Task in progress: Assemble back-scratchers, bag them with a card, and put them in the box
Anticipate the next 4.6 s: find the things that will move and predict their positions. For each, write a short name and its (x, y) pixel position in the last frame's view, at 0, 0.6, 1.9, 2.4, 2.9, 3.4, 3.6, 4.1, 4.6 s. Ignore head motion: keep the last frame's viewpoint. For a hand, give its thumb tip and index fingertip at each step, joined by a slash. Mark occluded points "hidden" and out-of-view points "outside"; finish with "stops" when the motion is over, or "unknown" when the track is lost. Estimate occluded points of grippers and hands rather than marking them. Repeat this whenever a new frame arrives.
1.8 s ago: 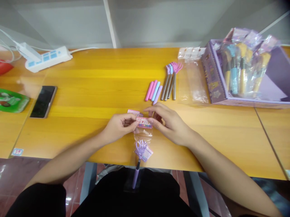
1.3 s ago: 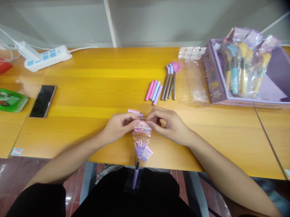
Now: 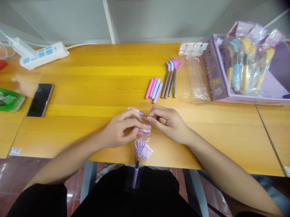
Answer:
bagged purple back-scratcher with card: (139, 153) (139, 153) (140, 155) (140, 155) (144, 110) (234, 63) (267, 46) (258, 62) (258, 62)
telescopic metal rod with pink claw: (176, 80) (176, 80) (176, 80) (176, 80) (176, 80) (176, 80) (176, 80) (177, 74) (203, 66)
pink handle grip: (149, 89) (149, 89) (149, 89) (149, 89) (149, 89) (149, 89) (149, 89) (149, 89) (139, 87)
left hand: (138, 129)/(145, 129) (137, 130)/(140, 127) (143, 134)/(139, 134) (142, 152)/(141, 140) (123, 104)/(122, 101) (124, 115)/(120, 113) (123, 115)/(120, 113) (133, 107)/(131, 108) (135, 94)/(133, 93)
right hand: (147, 119)/(149, 124) (148, 119)/(149, 127) (144, 136)/(146, 139) (149, 139)/(151, 139) (150, 133)/(152, 129) unknown

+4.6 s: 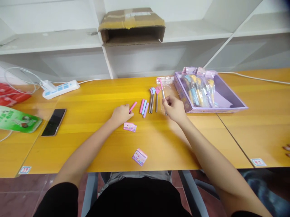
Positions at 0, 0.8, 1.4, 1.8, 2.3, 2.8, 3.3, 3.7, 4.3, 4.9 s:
telescopic metal rod with pink claw: (163, 95) (158, 112) (156, 113) (156, 114) (155, 114) (155, 115) (154, 115) (151, 112) (152, 114) (149, 119)
pink handle grip: (133, 107) (129, 120) (130, 120) (130, 120) (131, 121) (132, 123) (132, 123) (127, 118) (131, 123) (133, 126)
left hand: (131, 112)/(129, 112) (124, 123)/(120, 121) (126, 123)/(121, 122) (126, 123)/(122, 122) (125, 124)/(123, 123) (125, 123)/(124, 126) (126, 124)/(125, 127) (124, 121)/(120, 121) (126, 126)/(123, 127) (129, 129)/(125, 131)
right hand: (161, 99)/(164, 104) (161, 109)/(158, 113) (164, 109)/(159, 115) (163, 111)/(159, 115) (163, 112)/(159, 116) (163, 112)/(159, 118) (163, 112)/(158, 118) (170, 104)/(161, 109) (167, 107)/(158, 115) (159, 114)/(148, 123)

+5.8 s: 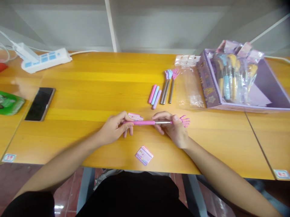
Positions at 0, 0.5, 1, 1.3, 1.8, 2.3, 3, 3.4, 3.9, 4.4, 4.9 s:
telescopic metal rod with pink claw: (171, 122) (170, 123) (170, 125) (170, 125) (165, 121) (155, 135) (147, 147) (154, 146) (168, 143) stops
pink handle grip: (141, 123) (140, 123) (140, 125) (140, 125) (137, 121) (131, 138) hidden hidden hidden hidden hidden
left hand: (133, 123)/(128, 125) (133, 124)/(127, 126) (134, 124)/(129, 127) (134, 125)/(129, 127) (132, 124)/(136, 121) (124, 143)/(121, 144) (130, 150)/(135, 145) (125, 146)/(128, 144) (96, 138)/(100, 136) (97, 139)/(98, 135) (94, 139)/(95, 140)
right hand: (175, 115)/(153, 120) (172, 117)/(150, 118) (171, 119)/(150, 118) (171, 120)/(149, 119) (159, 125)/(148, 115) (165, 136)/(160, 132) (156, 148)/(151, 143) (170, 146)/(164, 141) (222, 147)/(219, 142) (230, 146)/(224, 141) (229, 145)/(225, 145)

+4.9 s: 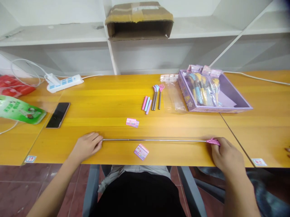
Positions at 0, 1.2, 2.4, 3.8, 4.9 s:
telescopic metal rod with pink claw: (161, 140) (149, 146) (147, 142) (160, 140) (158, 141)
left hand: (101, 140)/(101, 141) (139, 148)/(138, 148) (136, 144)/(135, 146) (99, 141)/(97, 146) (102, 143)/(101, 146)
right hand: (213, 141)/(211, 142) (153, 144)/(157, 146) (154, 143)/(154, 144) (211, 140)/(211, 140) (200, 140)/(201, 141)

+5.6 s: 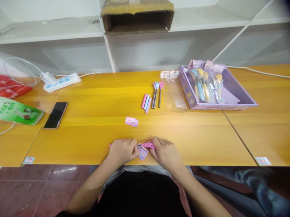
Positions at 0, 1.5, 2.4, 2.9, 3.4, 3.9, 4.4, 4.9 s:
telescopic metal rod with pink claw: (145, 145) (151, 135) (153, 135) (149, 136) (143, 140) (140, 139) (138, 93) (122, 89)
pink handle grip: (122, 145) hidden hidden (89, 138) (112, 144) (119, 126) (126, 108) (118, 108)
left hand: (132, 146)/(132, 147) (96, 138)/(94, 142) (92, 138)/(92, 141) (97, 138)/(96, 142) (122, 143)/(121, 145) (130, 143)/(130, 144) (125, 111)/(126, 113) (119, 109)/(120, 111)
right hand: (151, 144)/(153, 147) (198, 136)/(198, 135) (205, 136)/(205, 135) (195, 136)/(195, 135) (160, 140)/(159, 142) (149, 139)/(150, 139) (171, 96)/(173, 97) (174, 100)/(183, 96)

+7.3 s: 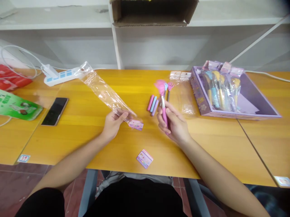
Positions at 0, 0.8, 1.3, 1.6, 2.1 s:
telescopic metal rod with pink claw: (162, 95) (134, 118) (130, 115) (116, 105) (124, 100)
pink handle grip: (165, 118) (151, 128) (146, 126) (138, 117) (134, 120)
clear plastic bag: (105, 92) (103, 96) (110, 97) (101, 97) (127, 107)
left hand: (128, 112)/(125, 115) (123, 108)/(122, 110) (128, 112)/(127, 113) (115, 102)/(115, 105) (139, 126)/(138, 124)
right hand: (164, 110)/(158, 102) (144, 126)/(141, 128) (145, 128)/(141, 118) (149, 124)/(144, 120) (140, 132)/(144, 126)

